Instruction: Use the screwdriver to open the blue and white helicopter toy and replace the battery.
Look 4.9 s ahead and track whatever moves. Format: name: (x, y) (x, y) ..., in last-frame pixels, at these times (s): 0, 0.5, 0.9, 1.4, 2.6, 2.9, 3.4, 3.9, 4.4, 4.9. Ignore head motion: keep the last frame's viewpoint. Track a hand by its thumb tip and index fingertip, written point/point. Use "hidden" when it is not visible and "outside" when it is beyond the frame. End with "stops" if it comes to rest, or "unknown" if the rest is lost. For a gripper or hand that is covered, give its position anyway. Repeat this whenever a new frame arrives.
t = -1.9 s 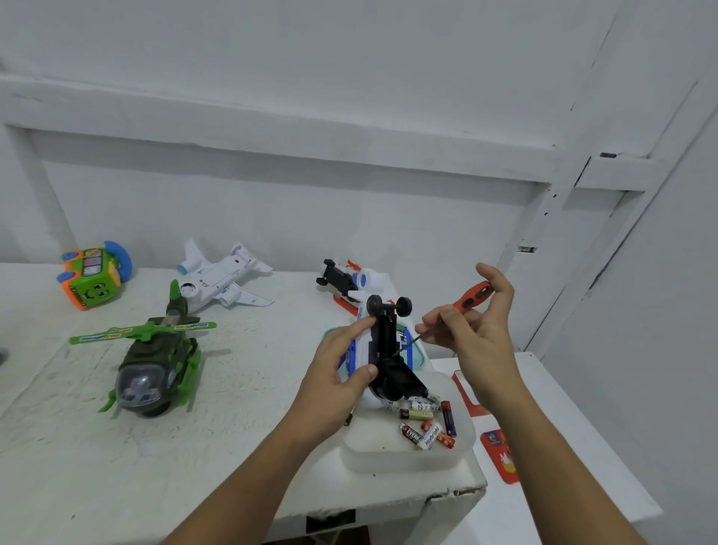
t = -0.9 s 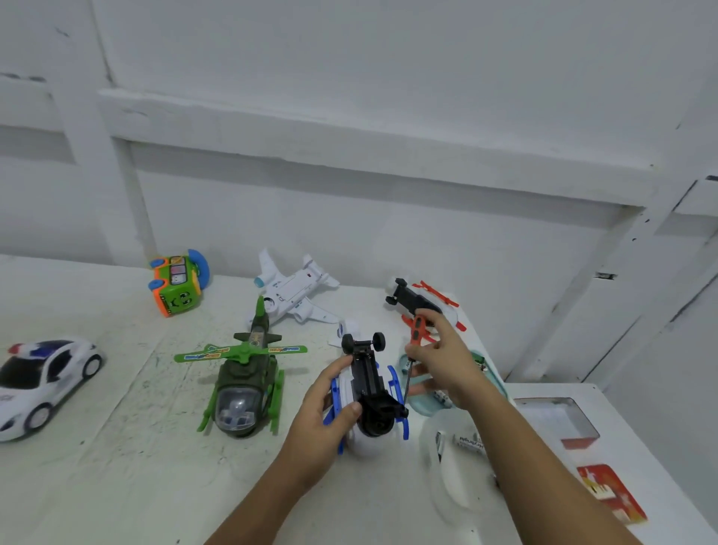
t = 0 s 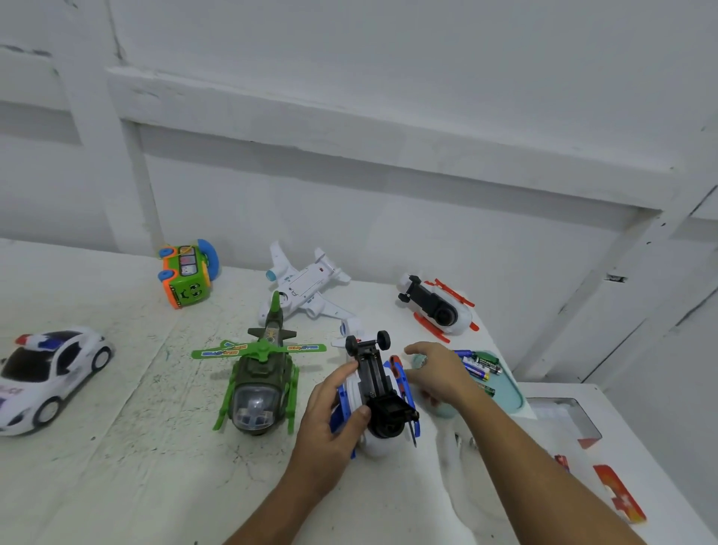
white AA battery: hidden (427, 353) (418, 328) (372, 359) (369, 376) stops
white AA battery: hidden hidden (467, 397) (467, 397) (467, 397) (467, 397) (455, 392) (414, 355) (387, 367) (401, 365)
right hand: (404, 371)/(405, 346) (423, 361)/(425, 351) (414, 338)/(419, 312) (367, 364)/(368, 350) (388, 377)/(372, 357) (446, 384)/(425, 356) (450, 403)/(436, 381) (413, 372)/(405, 350) (388, 377)/(376, 360) (405, 360)/(388, 359)

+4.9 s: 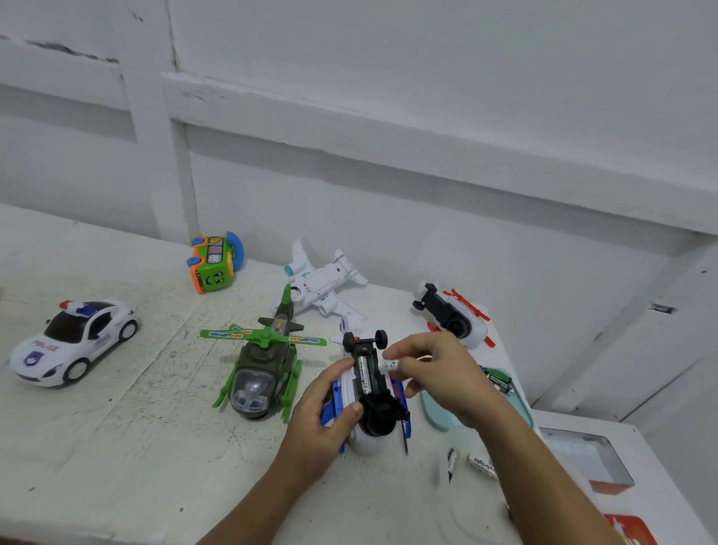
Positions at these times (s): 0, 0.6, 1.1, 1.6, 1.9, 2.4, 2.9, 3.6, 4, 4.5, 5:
white AA battery: (389, 365) (381, 355) (363, 371) (362, 372) (362, 373) (363, 374) (363, 375) (361, 374) (359, 373) (357, 369) (356, 367)
white AA battery: hidden hidden hidden hidden hidden (454, 402) (443, 393) (377, 367) stops
right hand: (402, 363)/(383, 360) (377, 349)/(389, 323) (361, 366)/(355, 350) (366, 373)/(358, 354) (391, 378)/(381, 357) (475, 417)/(456, 388) (448, 390)/(450, 392) (386, 377)/(397, 377) (370, 376)/(381, 369) (363, 382)/(383, 373) (366, 380)/(379, 376)

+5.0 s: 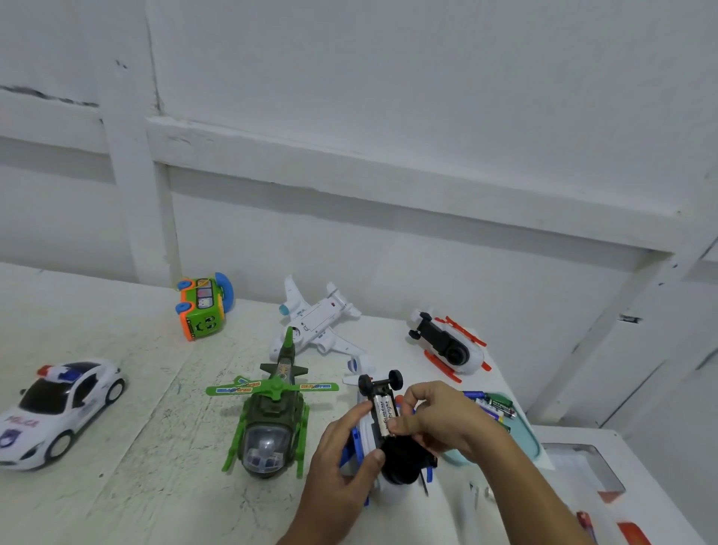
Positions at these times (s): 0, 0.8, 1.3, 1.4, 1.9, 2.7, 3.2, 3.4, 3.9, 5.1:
red-handled screwdriver: (417, 437) (417, 437) (417, 437) (417, 437) (417, 437) (433, 383) (445, 345) (444, 347) (443, 349) (418, 352)
right hand: (384, 424)/(397, 418) (391, 406)/(388, 400) (384, 404)/(384, 400) (383, 403)/(386, 399) (410, 397)/(399, 389) (429, 382)/(427, 348) (444, 339)/(477, 313) (443, 340)/(475, 317) (440, 344)/(474, 321) (405, 344)/(413, 314)

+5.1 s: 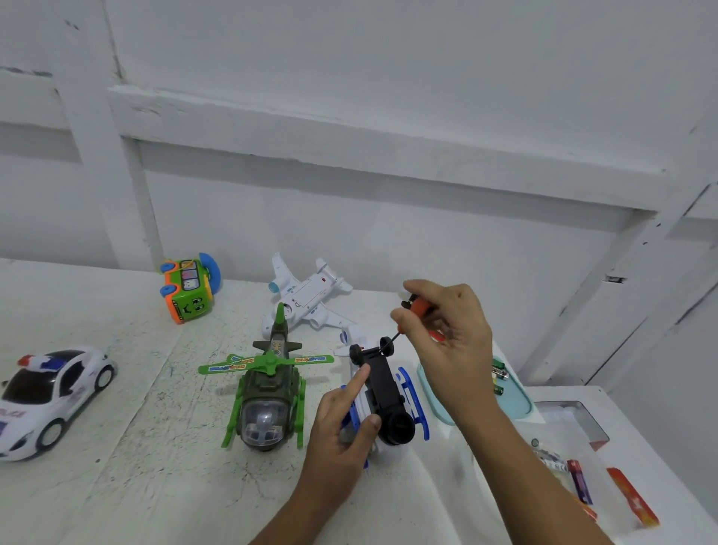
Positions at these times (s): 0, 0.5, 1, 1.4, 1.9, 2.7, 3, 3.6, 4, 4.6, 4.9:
blue and white toy helicopter: (384, 402) (384, 403) (382, 402) (382, 402) (382, 402) (379, 402) (379, 403) (389, 395) (402, 342) (419, 306) (390, 290)
red-handled screwdriver: (413, 315) (413, 311) (413, 307) (409, 313) (409, 308) (414, 364) (409, 391) (425, 403) stops
left hand: (372, 412)/(365, 365) (375, 413)/(367, 364) (376, 415)/(368, 365) (376, 418)/(366, 365) (373, 413)/(369, 366) (371, 412)/(365, 363) (369, 411)/(369, 365) (396, 408)/(381, 359) (410, 352)/(392, 307) (392, 327)/(408, 295) (380, 321)/(386, 281)
right hand: (399, 309)/(406, 278) (396, 305)/(405, 275) (396, 307)/(410, 268) (384, 318)/(407, 282) (391, 320)/(420, 268) (407, 376)/(403, 329) (416, 404)/(399, 367) (418, 367)/(417, 359) (433, 355)/(414, 359) (453, 314)/(449, 314) (417, 305)/(424, 281)

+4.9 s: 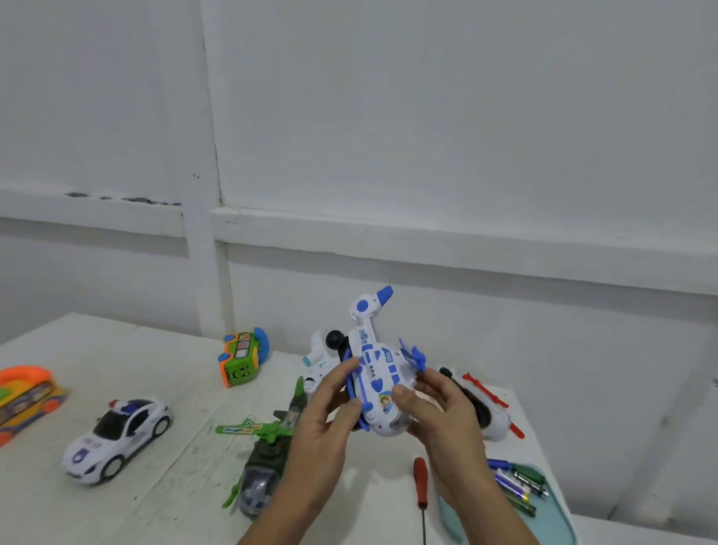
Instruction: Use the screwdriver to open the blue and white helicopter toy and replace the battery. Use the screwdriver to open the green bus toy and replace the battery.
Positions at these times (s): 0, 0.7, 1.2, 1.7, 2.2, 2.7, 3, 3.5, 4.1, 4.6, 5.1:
blue and white toy helicopter: (376, 373) (222, 305) (161, 326) (148, 346) (152, 347) (161, 334) (151, 347) stops
green and orange toy bus: (243, 357) (243, 357) (243, 357) (243, 357) (243, 357) (243, 357) (240, 357) (238, 350) (278, 312) (389, 379) (386, 469)
left hand: (357, 403)/(362, 365) (201, 325)/(200, 294) (131, 328)/(142, 319) (121, 349)/(135, 342) (124, 347)/(116, 330) (144, 342)/(157, 334) (202, 350)/(213, 346) (201, 367)/(224, 344) (250, 315)/(245, 289) (369, 394)/(362, 329) (376, 489)/(364, 417)
right hand: (393, 391)/(407, 367) (214, 317)/(229, 297) (132, 327)/(153, 310) (113, 344)/(135, 328) (134, 353)/(148, 335) (190, 342)/(192, 333) (221, 352)/(229, 341) (203, 358)/(226, 339) (261, 335)/(268, 299) (382, 421)/(387, 367) (388, 483)/(383, 454)

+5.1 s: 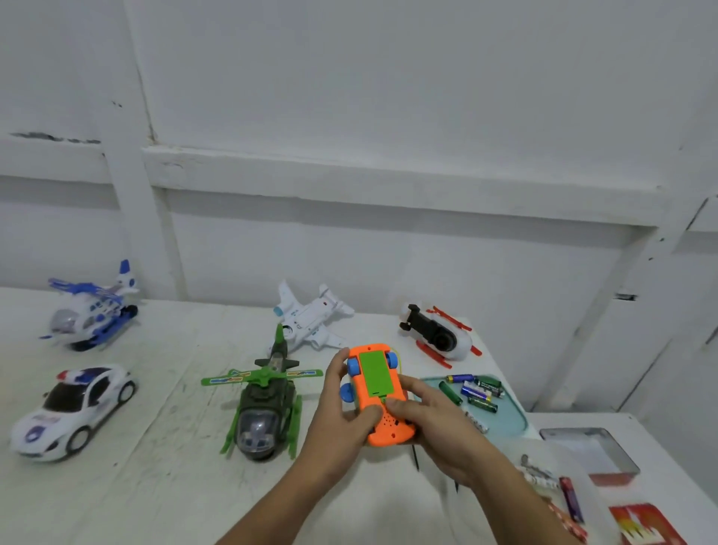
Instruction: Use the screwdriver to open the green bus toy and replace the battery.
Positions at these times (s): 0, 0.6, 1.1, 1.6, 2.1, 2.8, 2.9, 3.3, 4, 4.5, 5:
red-handled screwdriver: (414, 449) (414, 449) (402, 408) (433, 347) (423, 375) (424, 375) (425, 375) (415, 381) (393, 405) (397, 396) (395, 404)
green and orange toy bus: (378, 393) (374, 421) stops
left hand: (376, 409)/(358, 349) (366, 433)/(352, 374) stops
right hand: (387, 402)/(378, 379) (383, 428)/(373, 417) (404, 405)/(400, 392) (432, 342)/(452, 306) (422, 367)/(446, 334) (423, 370)/(448, 336) (424, 370)/(451, 335) (413, 376)/(437, 340) (409, 379)/(400, 356) (419, 374)/(397, 344) (404, 379)/(384, 359)

